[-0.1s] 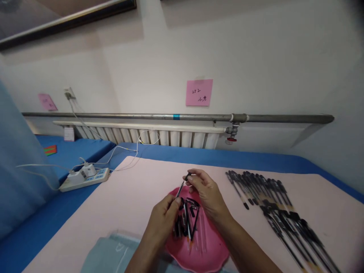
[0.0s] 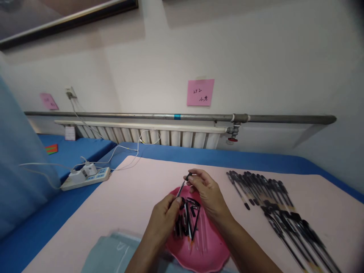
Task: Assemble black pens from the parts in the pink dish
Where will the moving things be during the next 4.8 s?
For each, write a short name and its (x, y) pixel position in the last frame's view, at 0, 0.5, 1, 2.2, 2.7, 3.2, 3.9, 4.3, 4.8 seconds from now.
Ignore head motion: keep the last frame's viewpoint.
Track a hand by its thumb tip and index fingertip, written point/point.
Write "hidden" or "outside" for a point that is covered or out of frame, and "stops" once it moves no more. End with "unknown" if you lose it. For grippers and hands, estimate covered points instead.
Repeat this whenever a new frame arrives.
black pen with clear barrel: (179, 193) (178, 195) (176, 200) (165, 193) (166, 193) (178, 202) (176, 205) (176, 207) (169, 199)
black pen grip: (188, 177) (184, 180) (180, 186) (168, 183) (170, 185) (182, 194) (182, 195) (181, 196) (173, 188)
silver pen tip: hidden hidden hidden hidden hidden (186, 187) (186, 188) (184, 189) (176, 180)
left hand: (182, 196)/(180, 208) (182, 194)/(180, 206) (177, 190)/(177, 202) (164, 187)/(168, 191) (166, 188)/(171, 194) (179, 194)/(178, 208) (178, 194)/(178, 207) (178, 194)/(183, 203) (172, 188)/(174, 197)
right hand: (190, 175)/(190, 170) (184, 180)/(185, 174) (179, 187)/(180, 181) unknown

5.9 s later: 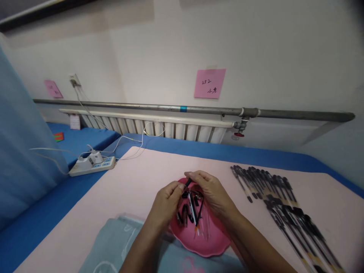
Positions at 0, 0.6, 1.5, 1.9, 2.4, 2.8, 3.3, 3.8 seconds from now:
black pen with clear barrel: (183, 190) (169, 181) (187, 192) (195, 196) (177, 187) (207, 213) (211, 221) (214, 218)
black pen grip: (188, 183) (172, 172) (180, 176) (186, 180) (169, 170) (212, 201) hidden hidden
silver pen tip: (191, 178) (174, 165) (176, 169) (182, 172) (166, 162) (219, 196) hidden hidden
clear pen cap with black clip: hidden hidden (204, 217) (206, 215) (207, 214) (236, 198) (239, 210) (236, 207)
left hand: (185, 183)/(185, 194) (172, 178)/(175, 181) (197, 193)/(192, 188) (203, 199)/(199, 193) (185, 184)/(181, 179) (205, 208)/(197, 218) (207, 217)/(200, 227) (206, 216)/(201, 225)
right hand: (189, 172)/(186, 176) (187, 220)/(180, 219) (205, 223)/(198, 222) (207, 222)/(201, 224) (210, 217)/(202, 213) (243, 203)/(236, 197) (243, 210)/(237, 205) (239, 212)/(238, 198)

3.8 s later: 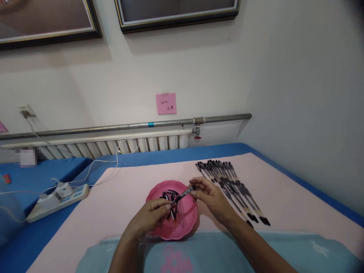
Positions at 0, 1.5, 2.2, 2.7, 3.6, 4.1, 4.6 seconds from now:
black pen with clear barrel: (175, 201) (229, 200) (225, 203) stops
clear pen barrel: hidden hidden hidden (166, 197) (146, 189) (159, 192) (149, 188)
black ink refill: hidden hidden hidden (168, 194) (143, 183) (160, 184) (147, 182)
left hand: (173, 204)/(172, 213) (166, 201)/(169, 195) unknown
right hand: (192, 192)/(191, 183) (224, 192)/(219, 192) (186, 198)/(183, 203) (176, 198)/(172, 196) (170, 199)/(168, 204) (169, 196)/(164, 197) (176, 188)/(172, 192)

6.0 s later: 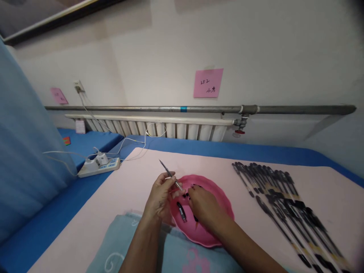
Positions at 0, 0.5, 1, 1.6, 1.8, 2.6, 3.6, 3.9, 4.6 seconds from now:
clear pen barrel: (172, 177) (171, 177) (179, 180) (176, 177) (175, 177) (175, 178) (168, 175) (167, 179) (166, 180)
black pen end plug: hidden (203, 176) (195, 186) (191, 182) (191, 182) (190, 183) (179, 186) (170, 193) (167, 197)
left hand: (178, 176)/(173, 173) (179, 176)/(174, 175) (184, 177)/(179, 177) (181, 175)/(177, 176) (181, 175)/(176, 175) (181, 175)/(176, 177) (173, 172)/(169, 171) (170, 173)/(170, 171) (172, 175)/(172, 173)

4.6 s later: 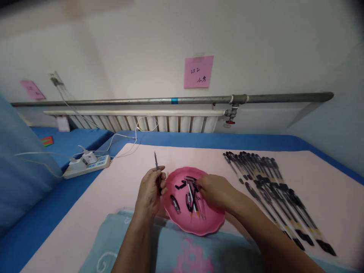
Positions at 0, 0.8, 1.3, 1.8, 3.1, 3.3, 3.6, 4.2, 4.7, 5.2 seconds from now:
clear pen barrel: (158, 174) (168, 177) (188, 180) (184, 184) (181, 182) (173, 178) (168, 176) (173, 178) (186, 184) (187, 186)
black ink refill: (157, 167) (169, 167) hidden hidden hidden hidden hidden hidden hidden hidden
black pen grip: hidden (191, 175) (197, 163) (193, 167) (185, 170) (177, 168) (171, 165) (177, 169) (191, 176) (192, 177)
silver pen tip: hidden hidden hidden hidden hidden (198, 188) (195, 186) (190, 184) (198, 166) (196, 170)
left hand: (164, 169)/(164, 167) (171, 170)/(175, 173) (190, 177)/(196, 186) (187, 177)/(191, 186) (186, 176)/(184, 184) (176, 169)/(179, 172) (171, 168)/(174, 168) (177, 170)/(179, 175) (188, 178)/(192, 182) (189, 178)/(192, 183)
right hand: (203, 187)/(201, 194) (194, 178)/(188, 177) (196, 163)/(195, 158) (190, 169)/(195, 174) (185, 173)/(181, 179) (197, 169)/(194, 173) (198, 192)/(199, 201) (192, 184)/(192, 191) (201, 163)/(199, 165) (198, 168)/(196, 169)

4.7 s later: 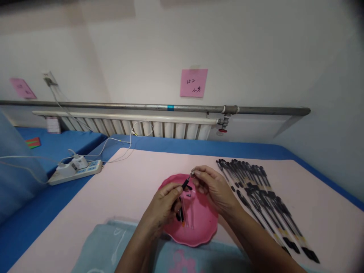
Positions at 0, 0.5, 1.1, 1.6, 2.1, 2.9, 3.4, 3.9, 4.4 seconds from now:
clear pen barrel: (180, 192) (181, 194) (182, 194) (178, 189) (171, 188) (156, 179) (165, 184) (183, 191) (181, 189)
black pen grip: (185, 184) (186, 185) (186, 185) (181, 180) (176, 178) (159, 169) (169, 175) (188, 186) hidden
silver pen tip: (192, 174) (190, 178) (190, 177) (184, 173) (178, 171) (160, 163) (172, 168) (191, 181) hidden
clear pen cap with black clip: (169, 213) (169, 213) (169, 213) (169, 213) (169, 213) (169, 213) (180, 183) (194, 170) (188, 176)
left hand: (183, 185)/(186, 189) (183, 186)/(186, 190) (182, 186)/(182, 197) (177, 180)/(176, 190) (176, 180)/(175, 187) (159, 173)/(162, 175) (167, 177)/(170, 182) (185, 188)/(186, 195) (182, 182)/(182, 194)
right hand: (195, 171)/(193, 172) (192, 175)/(190, 177) (191, 177)/(187, 177) (194, 169)/(182, 172) (192, 171)/(182, 171) (173, 204)/(169, 210) (182, 186)/(179, 176) (195, 172)/(198, 161) (189, 178)/(190, 168)

